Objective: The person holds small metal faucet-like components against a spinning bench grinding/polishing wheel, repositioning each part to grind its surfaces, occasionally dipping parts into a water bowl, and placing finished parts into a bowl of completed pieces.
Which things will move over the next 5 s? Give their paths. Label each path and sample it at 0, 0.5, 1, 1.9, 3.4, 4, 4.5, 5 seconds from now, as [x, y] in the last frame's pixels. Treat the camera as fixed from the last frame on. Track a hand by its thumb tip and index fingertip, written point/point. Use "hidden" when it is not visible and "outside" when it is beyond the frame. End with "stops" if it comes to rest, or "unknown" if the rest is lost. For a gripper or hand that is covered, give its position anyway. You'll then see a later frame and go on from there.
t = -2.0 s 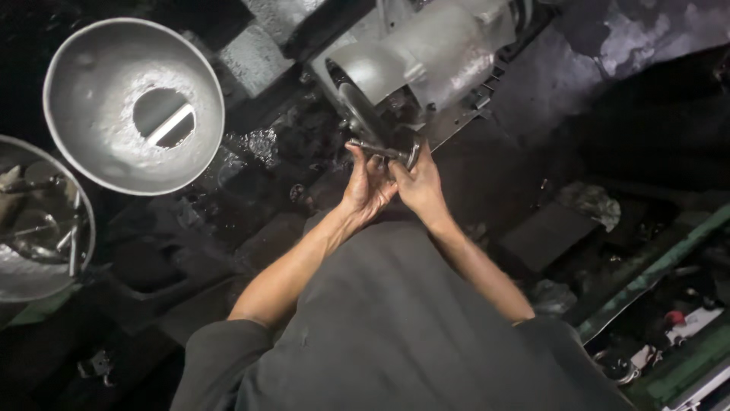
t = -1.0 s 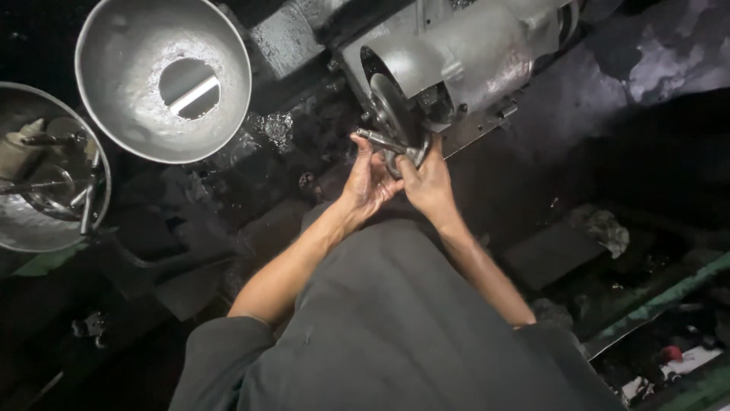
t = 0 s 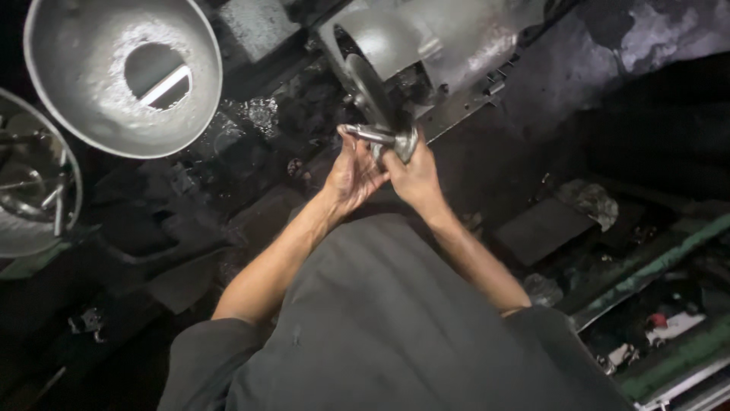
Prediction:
metal disc with shaft: [398, 142] [426, 155] [417, 169] [446, 169] [415, 167] [378, 187] [237, 245] [129, 317]
left hand: [342, 129]/[391, 126] [370, 137]/[414, 140] [371, 164]/[414, 145] [394, 154]/[442, 146] [411, 143]/[425, 161] [371, 172]/[378, 166] [211, 230]/[227, 199] [85, 326]/[106, 281]
right hand: [388, 151]/[395, 127] [413, 160]/[426, 140] [414, 180]/[426, 152] [426, 188]/[468, 165] [399, 143]/[408, 140] [374, 173]/[364, 169] [217, 255]/[204, 254] [105, 163]/[81, 166]

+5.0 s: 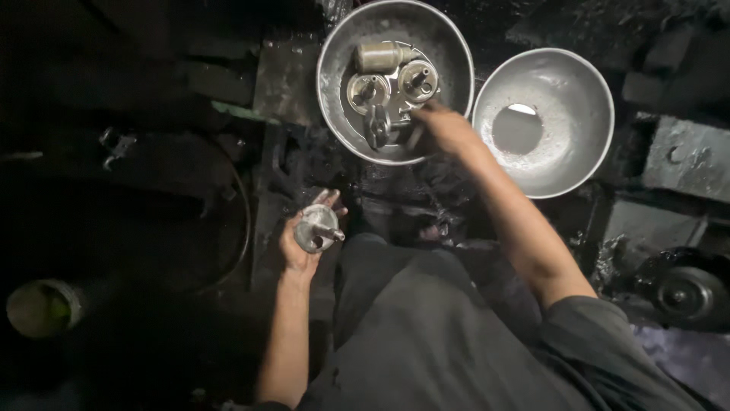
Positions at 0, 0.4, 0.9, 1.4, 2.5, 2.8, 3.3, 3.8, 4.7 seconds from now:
metal disc with shaft: [317, 229] [363, 106] [410, 93] [396, 75] [391, 107] [392, 100] [381, 104] [392, 124] [392, 124]
metal disc with shaft: [419, 82] [419, 82] [419, 82] [419, 82] [419, 82] [419, 82] [419, 82] [421, 72] [432, 14]
dark-handled paintbrush: [413, 123] [379, 84] [466, 57] [440, 74] [414, 113] [477, 86] [454, 94] [407, 82] [407, 82]
left hand: [296, 210]/[327, 189] [344, 66]/[377, 69] [415, 53]/[435, 57] [373, 41]/[407, 32] [373, 63]/[399, 58] [382, 69]/[376, 52] [389, 85]/[374, 71] [366, 110]/[355, 86] [436, 7]/outside
right hand: [417, 121]/[404, 107] [384, 117]/[374, 73] [444, 74]/[442, 66] [437, 69]/[443, 62] [417, 121]/[417, 112] [457, 91]/[469, 87] [459, 116]/[458, 100] [411, 68]/[430, 63] [445, 62]/[438, 52]

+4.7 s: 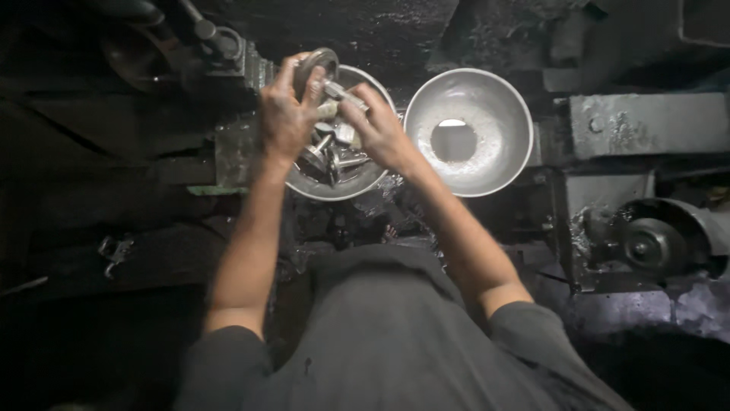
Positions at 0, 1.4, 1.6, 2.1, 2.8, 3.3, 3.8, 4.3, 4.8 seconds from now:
metal disc with shaft: [318, 78] [295, 100] [294, 94] [298, 112] [313, 97] [592, 382] [578, 348] [626, 300] [616, 301]
left hand: [324, 72]/[315, 59] [305, 92]/[300, 73] [299, 91]/[294, 74] [298, 99]/[292, 84] [306, 84]/[298, 68] [559, 333]/[572, 336] [543, 328]/[545, 318] [569, 293]/[570, 293] [565, 292]/[567, 290]
right hand: [349, 108]/[345, 102] [410, 228]/[409, 217] [411, 237]/[407, 228] [416, 259]/[412, 253] [464, 298]/[457, 291] [548, 352]/[520, 328] [547, 345]/[552, 329] [584, 298]/[599, 291] [582, 296]/[581, 289]

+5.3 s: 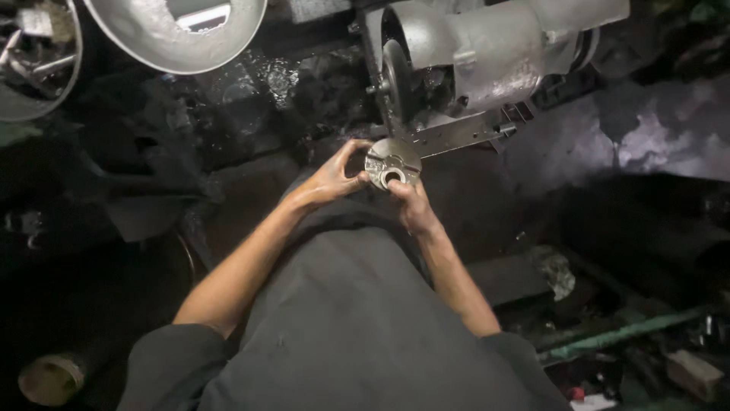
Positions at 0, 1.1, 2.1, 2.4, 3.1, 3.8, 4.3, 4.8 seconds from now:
metal disc with shaft: [392, 164] [403, 144] [408, 156] [394, 141] [398, 154] [398, 137] [377, 145] [396, 142]
left hand: [369, 177]/[373, 156] [387, 142]/[402, 137] [398, 159]/[408, 155] [378, 152]/[394, 143] [391, 167]/[397, 140] [388, 147]/[396, 123] [362, 168]/[378, 128] [384, 147]/[396, 138]
right hand: [394, 184]/[379, 161] [405, 153]/[386, 142] [398, 164]/[393, 154] [389, 159]/[379, 154] [407, 173]/[386, 158] [410, 149]/[387, 142] [375, 166]/[365, 145] [403, 161]/[385, 145]

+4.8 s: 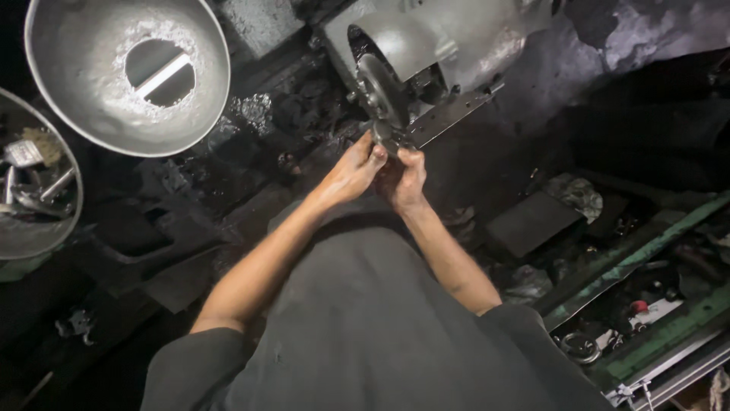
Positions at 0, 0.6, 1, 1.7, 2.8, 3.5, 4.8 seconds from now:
metal disc with shaft: [392, 139] [385, 131] [377, 191] [414, 136] [411, 169] [401, 136] [395, 137]
left hand: [385, 151]/[391, 135] [377, 148]/[381, 127] [351, 223]/[376, 163] [388, 136]/[396, 128] [390, 166]/[401, 162] [386, 136]/[396, 138] [368, 129]/[378, 143]
right hand: [403, 153]/[381, 145] [399, 143]/[373, 140] [397, 209]/[361, 166] [404, 152]/[410, 136] [414, 185]/[402, 151] [416, 139]/[386, 134] [440, 151]/[385, 139]

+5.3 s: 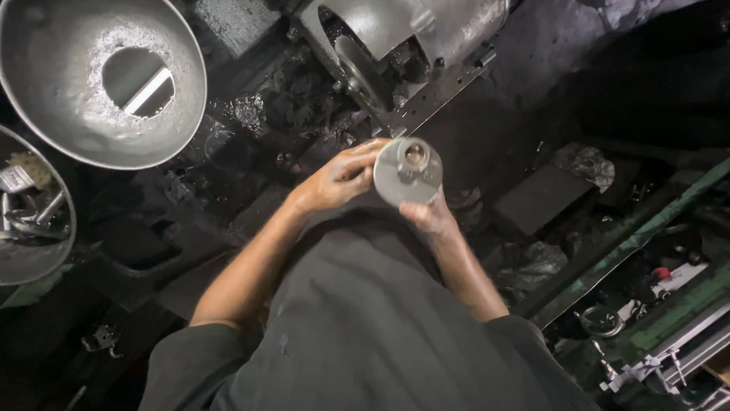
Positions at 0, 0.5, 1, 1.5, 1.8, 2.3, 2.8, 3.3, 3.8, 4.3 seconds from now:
metal disc with shaft: [407, 172] [384, 109] [383, 110] [406, 183] [383, 124] [377, 118] [400, 117] [407, 144] [388, 117] [396, 122]
left hand: [371, 184]/[399, 154] [356, 111]/[377, 120] [364, 116]/[376, 107] [375, 154]/[413, 150] [365, 144]/[372, 129] [367, 133]/[375, 126] [385, 129]/[390, 129] [383, 168]/[398, 145] [365, 124]/[376, 123] [377, 130]/[394, 127]
right hand: [402, 202]/[391, 153] [365, 123]/[361, 119] [364, 127]/[358, 118] [407, 205]/[395, 169] [383, 145]/[375, 148] [376, 134]/[366, 130] [393, 137]/[386, 127] [399, 165]/[393, 161] [380, 127]/[371, 123] [389, 138]/[385, 128]

